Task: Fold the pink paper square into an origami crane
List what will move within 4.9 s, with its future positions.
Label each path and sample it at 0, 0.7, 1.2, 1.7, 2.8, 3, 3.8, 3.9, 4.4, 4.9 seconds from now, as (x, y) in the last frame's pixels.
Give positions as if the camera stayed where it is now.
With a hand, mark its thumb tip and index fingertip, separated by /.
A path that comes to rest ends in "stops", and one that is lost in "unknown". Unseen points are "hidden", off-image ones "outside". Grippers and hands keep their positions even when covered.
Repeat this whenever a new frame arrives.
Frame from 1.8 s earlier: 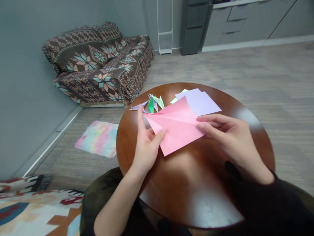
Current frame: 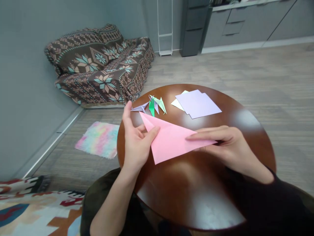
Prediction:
pink origami paper: (171, 138) (173, 134) (172, 138) (170, 137) (169, 122) (165, 130) (152, 118) (149, 116) (149, 117) (154, 121)
left hand: (160, 127)/(144, 107) (175, 143)/(174, 138) (166, 131)/(161, 144) (166, 130)/(161, 135) (205, 155)/(199, 130) (190, 133)/(191, 132) (184, 129)/(185, 134) (181, 129)/(180, 133) (184, 133)/(182, 135) (185, 134)/(183, 137)
right hand: (192, 146)/(186, 141) (191, 139)/(188, 137) (191, 137)/(195, 141) (189, 141)/(204, 141) (201, 130)/(212, 128) (190, 140)/(205, 135) (188, 142)/(197, 142) (188, 143)/(197, 143) (185, 146)/(189, 146) (187, 143)/(189, 147)

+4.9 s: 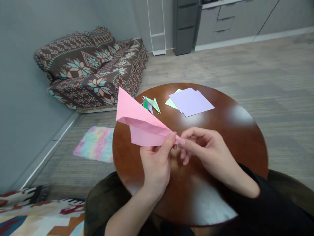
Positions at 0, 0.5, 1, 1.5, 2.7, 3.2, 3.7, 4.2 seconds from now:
pink origami paper: (143, 123) (146, 123) (141, 119) (136, 123) (181, 154) (177, 157) stops
left hand: (175, 134)/(174, 137) (180, 134)/(178, 142) (178, 135)/(177, 137) (175, 137)/(178, 142) (182, 155)/(177, 157) (181, 149)/(173, 154) (178, 148)/(180, 148) (176, 148)/(178, 150)
right hand: (176, 143)/(180, 147) (177, 143)/(182, 141) (174, 147)/(182, 140) (174, 147)/(182, 146) (184, 144)/(188, 148) (179, 148)/(180, 147) (179, 145)/(182, 145) (180, 142)/(185, 147)

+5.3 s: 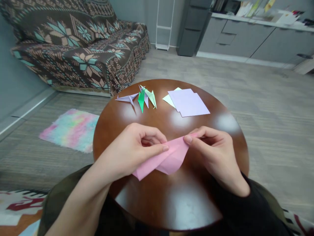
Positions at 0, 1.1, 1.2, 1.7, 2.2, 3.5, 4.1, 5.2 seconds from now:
pink origami paper: (166, 157) (167, 163) (167, 163) (171, 162) (172, 162) (155, 168) (158, 167) (155, 172)
left hand: (170, 148)/(170, 152) (172, 154)/(169, 154) (172, 154)/(169, 155) (175, 155)/(170, 150) (173, 158)/(170, 145) (157, 161)/(159, 152) (166, 158)/(166, 162) (166, 162)/(167, 169)
right hand: (183, 137)/(188, 143) (177, 154)/(183, 159) (177, 154)/(183, 159) (176, 158)/(180, 160) (177, 162)/(179, 164) (187, 142)/(189, 144) (175, 153)/(181, 154) (172, 154)/(184, 165)

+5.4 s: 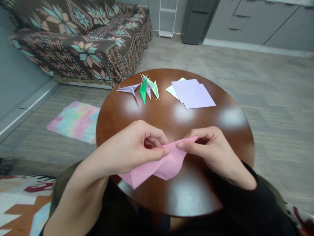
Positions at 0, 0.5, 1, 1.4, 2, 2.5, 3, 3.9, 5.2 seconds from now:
pink origami paper: (158, 163) (158, 165) (168, 162) (165, 167) (166, 168) (167, 167) (172, 153) (186, 164) (183, 160)
left hand: (169, 153)/(168, 160) (169, 153)/(167, 160) (182, 152)/(179, 154) (187, 152)/(180, 156) (189, 153)/(172, 156) (187, 153)/(174, 157) (187, 135)/(181, 143) (185, 136)/(180, 140) (178, 125)/(168, 134)
right hand: (176, 145)/(186, 155) (184, 134)/(193, 142) (185, 137)/(189, 140) (182, 141)/(189, 143) (183, 142)/(194, 139) (183, 136)/(187, 138) (186, 131)/(184, 131) (178, 138)/(183, 147) (179, 145)/(191, 150)

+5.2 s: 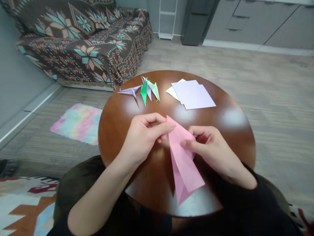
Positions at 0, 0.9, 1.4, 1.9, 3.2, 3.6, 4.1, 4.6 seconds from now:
pink origami paper: (183, 159) (177, 159) (181, 161) (183, 160) (182, 127) (172, 127) (170, 132) (168, 134)
left hand: (178, 126)/(168, 134) (173, 125)/(167, 128) (188, 139)/(180, 139) (186, 140)/(184, 139) (168, 133)/(164, 122) (160, 125)/(155, 128) (159, 127)/(159, 128) (158, 148)/(162, 121)
right hand: (179, 145)/(191, 150) (177, 147)/(188, 154) (180, 144)/(188, 149) (184, 147)/(189, 150) (199, 120)/(199, 118) (192, 126)/(196, 127) (186, 132)/(185, 126) (180, 146)/(175, 122)

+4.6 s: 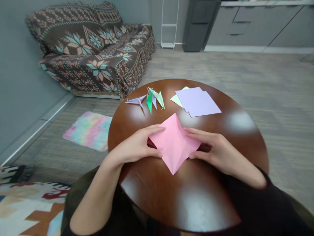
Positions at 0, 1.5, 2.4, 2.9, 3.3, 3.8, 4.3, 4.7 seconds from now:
pink origami paper: (175, 142) (176, 132) (178, 131) (179, 134) (178, 134) (176, 138) (178, 131) (181, 132)
left hand: (165, 156)/(168, 129) (173, 135)/(166, 123) (168, 131)/(163, 124) (168, 129)/(161, 123) (171, 134)/(161, 124) (175, 136)/(166, 128) (171, 134)/(162, 124) (175, 139)/(167, 129)
right hand: (187, 154)/(181, 131) (197, 152)/(202, 115) (206, 131)/(216, 123) (196, 153)/(201, 118) (196, 144)/(195, 129) (192, 149)/(187, 144) (202, 143)/(201, 124) (201, 135)/(202, 128)

